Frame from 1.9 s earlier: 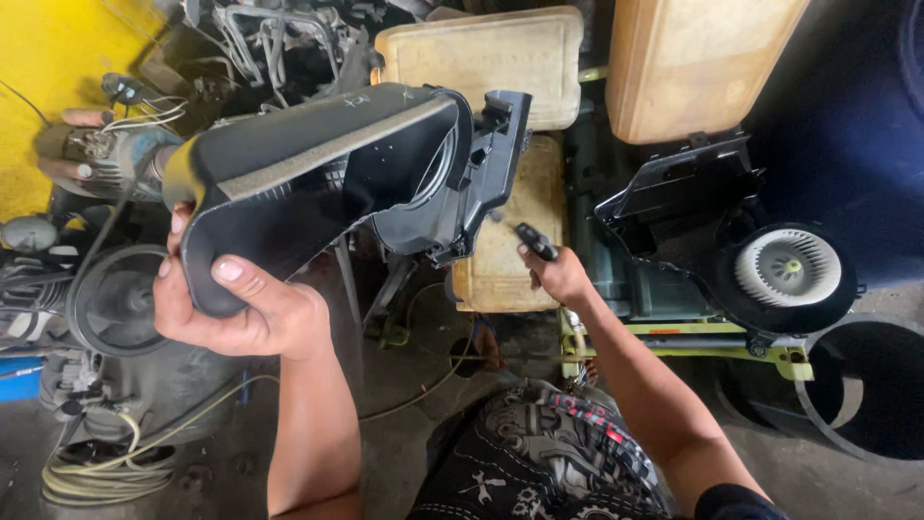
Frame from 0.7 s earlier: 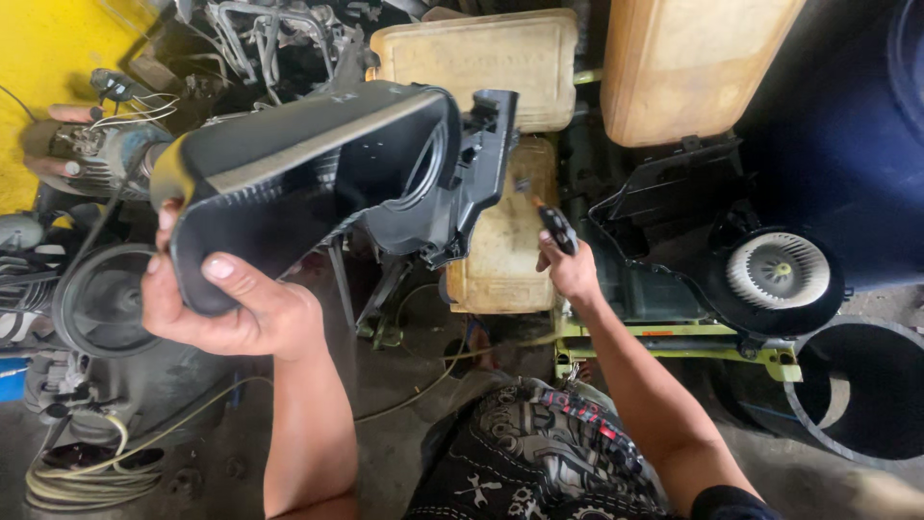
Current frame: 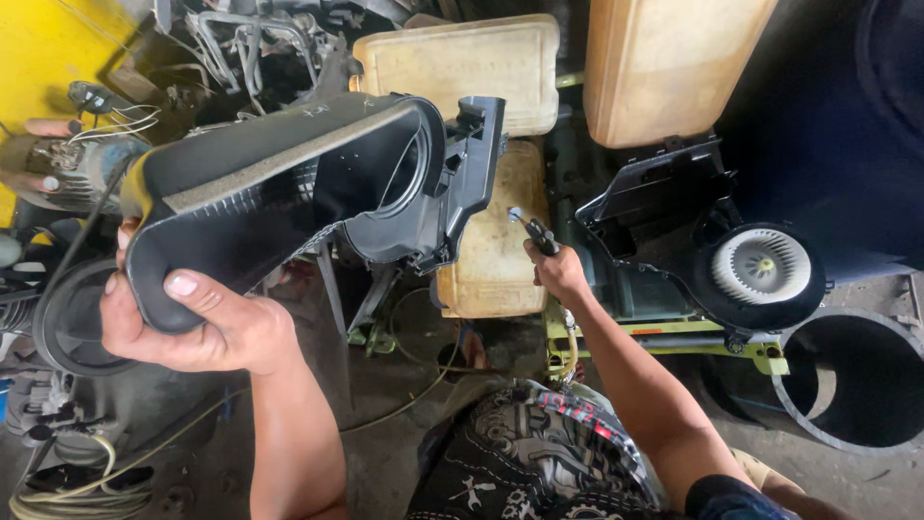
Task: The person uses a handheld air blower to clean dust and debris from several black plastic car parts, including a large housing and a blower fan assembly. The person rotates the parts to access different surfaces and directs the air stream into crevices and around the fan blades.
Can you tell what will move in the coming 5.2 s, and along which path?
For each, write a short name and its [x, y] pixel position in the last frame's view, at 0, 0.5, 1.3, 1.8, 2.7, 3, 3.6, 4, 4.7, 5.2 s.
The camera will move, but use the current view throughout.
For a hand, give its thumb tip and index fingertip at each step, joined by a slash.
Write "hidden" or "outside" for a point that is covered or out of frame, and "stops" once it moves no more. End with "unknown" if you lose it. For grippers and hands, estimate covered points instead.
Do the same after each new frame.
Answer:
black plastic blower housing with duct: [321, 195] [329, 194] [356, 193] [341, 189] [331, 190] [333, 187] [334, 183] [338, 182] stops
black air blow gun with orange nozzle: [540, 237] [567, 203] [546, 216] [530, 241] [488, 253] [466, 285] [503, 231] [497, 234] [462, 212] [392, 244]
left hand: [177, 276]/[122, 277] [175, 268]/[120, 269] [200, 262]/[142, 260] [183, 254]/[129, 254] [178, 260]/[123, 259] [181, 260]/[126, 258] [175, 255]/[125, 254] [178, 255]/[129, 250] [183, 257]/[140, 251] [197, 254]/[146, 249]
right hand: [527, 244]/[536, 266] [552, 208]/[550, 224] [531, 226]/[539, 251] [517, 254]/[529, 276] [472, 270]/[487, 285] [455, 303]/[476, 313] [487, 246]/[495, 266] [483, 249]/[490, 259] [444, 242]/[467, 238] [394, 290]/[405, 280]

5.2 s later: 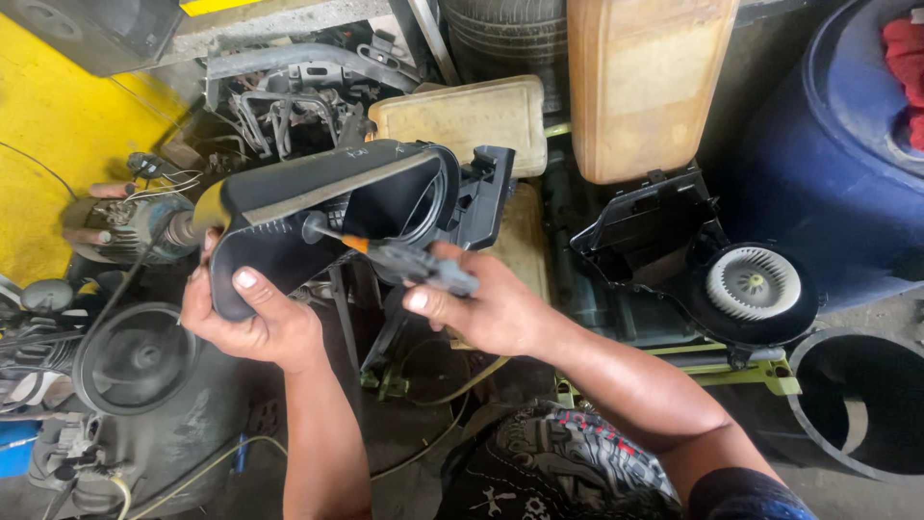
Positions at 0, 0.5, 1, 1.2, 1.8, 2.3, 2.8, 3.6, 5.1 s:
black plastic blower housing with duct: [368, 214] [365, 213] [357, 218] [350, 220] [358, 225] [396, 225] [390, 220] [385, 216] [323, 211]
black air blow gun with orange nozzle: [409, 263] [398, 305] [420, 251] [458, 253] [526, 231] [532, 211] [540, 254] [493, 228] [501, 277]
left hand: [248, 274]/[207, 271] [246, 271]/[209, 273] [245, 283]/[206, 283] [238, 288]/[195, 285] [234, 283]/[197, 283] [287, 282]/[248, 280] [280, 272]/[243, 267] [253, 260]/[212, 255] [176, 246]/[140, 238]
right hand: [410, 299]/[419, 297] [406, 349]/[411, 334] [400, 278]/[432, 260] [445, 280]/[462, 275] [508, 240]/[522, 258] [520, 227]/[533, 245] [525, 269]/[539, 287] [478, 243]/[491, 254] [489, 291]/[506, 308]

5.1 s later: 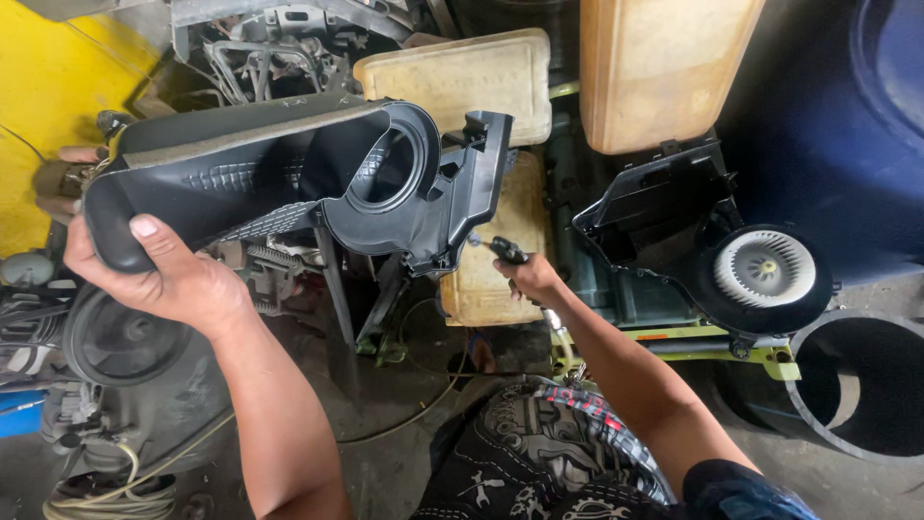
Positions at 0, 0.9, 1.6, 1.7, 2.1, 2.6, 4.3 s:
black plastic blower housing with duct: [310, 185] [313, 185] [311, 188] [308, 186] [299, 185] [300, 186] [451, 186]
black air blow gun with orange nozzle: [507, 250] [491, 269] [518, 238] [542, 217] [541, 188] [523, 199] [595, 329]
left hand: [144, 227]/[105, 217] [137, 223]/[94, 213] [138, 229]/[92, 221] [140, 230]/[96, 221] [132, 234]/[87, 223] [131, 234]/[85, 224] [352, 119]/[336, 98]
right hand: [494, 265]/[510, 283] [482, 284]/[503, 299] [507, 250]/[513, 268] [523, 225]/[525, 238] [529, 195]/[535, 215] [504, 216]/[511, 235] [572, 331]/[574, 339]

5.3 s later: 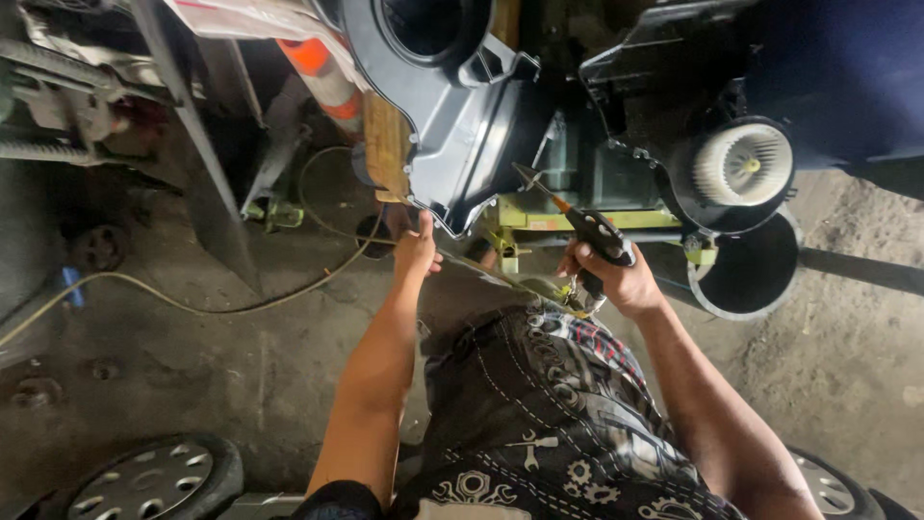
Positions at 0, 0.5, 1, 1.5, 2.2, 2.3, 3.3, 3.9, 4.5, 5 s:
black plastic blower housing with duct: [433, 72] [436, 74] [421, 70] [420, 63] [418, 64] [416, 63] [416, 66] [420, 66] stops
black air blow gun with orange nozzle: [595, 234] [610, 260] [622, 268] [628, 268] [633, 266] [633, 266] [616, 267] [609, 269] [544, 267] [526, 263]
left hand: [427, 213]/[426, 231] [432, 211]/[454, 217] [467, 230]/[465, 229] [464, 230]/[460, 230] [463, 230]/[449, 235] [462, 229]/[448, 234] [416, 207]/[415, 212] [425, 208]/[415, 201] [432, 205]/[417, 189] [437, 205]/[426, 194]
right hand: [578, 252]/[571, 254] [593, 272]/[583, 278] [604, 278]/[592, 287] [608, 275]/[595, 284] [613, 274]/[601, 282] [613, 273]/[601, 282] [597, 275]/[585, 287] [590, 280]/[581, 292] [532, 280]/[538, 285] [512, 275]/[522, 273]

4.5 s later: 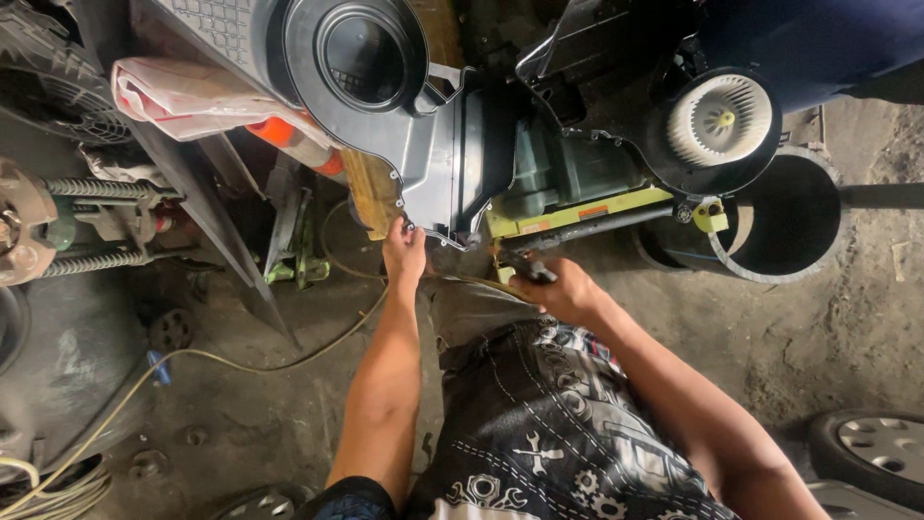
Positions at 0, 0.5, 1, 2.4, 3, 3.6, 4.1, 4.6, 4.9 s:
black air blow gun with orange nozzle: [525, 266] [510, 265] [527, 268] [543, 275] [551, 258] [522, 267] [492, 254] [475, 248] [488, 252]
left hand: [419, 227]/[402, 215] [423, 226]/[412, 217] [443, 226]/[436, 223] [471, 243]/[466, 236] [462, 242]/[463, 242] [453, 242]/[459, 246] [447, 239]/[453, 243] [443, 237]/[438, 242] [441, 232]/[437, 232]
right hand: [515, 281]/[526, 284] [496, 280]/[510, 275] [522, 281]/[530, 274] [534, 287]/[549, 290] [540, 273]/[554, 278] [514, 282]/[527, 281] [487, 269]/[500, 265] [471, 266]/[485, 262] [481, 267]/[495, 256]

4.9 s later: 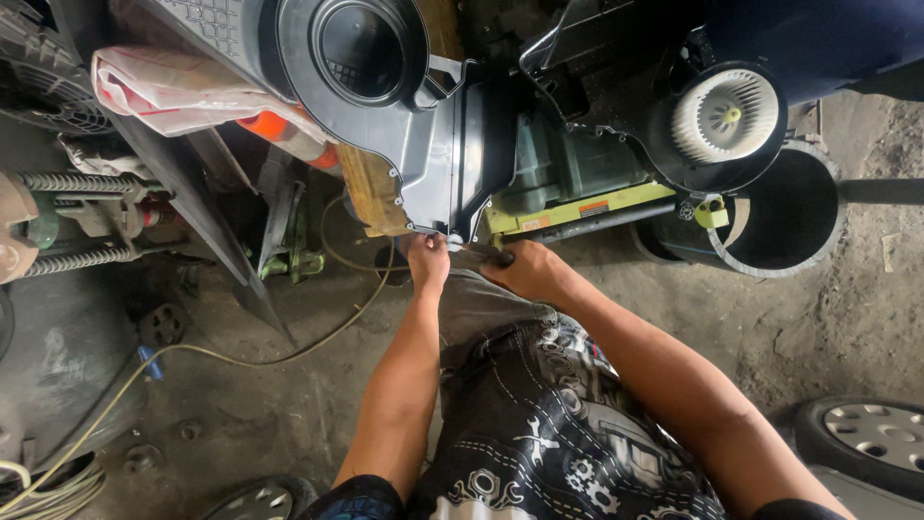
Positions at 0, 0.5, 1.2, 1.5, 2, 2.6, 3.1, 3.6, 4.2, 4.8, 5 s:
black plastic blower housing with duct: [380, 92] [375, 92] [365, 81] [374, 78] [351, 128] [426, 151] outside outside outside outside outside
black air blow gun with orange nozzle: [489, 254] [512, 227] [556, 188] [577, 227] [608, 240] [658, 244] [765, 259] [664, 262] [833, 130] outside outside
left hand: [441, 233]/[438, 233] [434, 230]/[433, 226] [462, 242]/[448, 244] [454, 235]/[455, 223] [447, 291]/[447, 283] [498, 298]/[483, 269] unknown
right hand: [483, 269]/[496, 258] [504, 239]/[518, 250] [545, 202]/[551, 210] [561, 242]/[573, 252] [589, 252]/[596, 273] [637, 262]/[630, 266] [737, 282]/[709, 271] [661, 307]/[662, 226] [781, 204]/[765, 158] [887, 141]/[823, 151] [885, 159]/[819, 165]

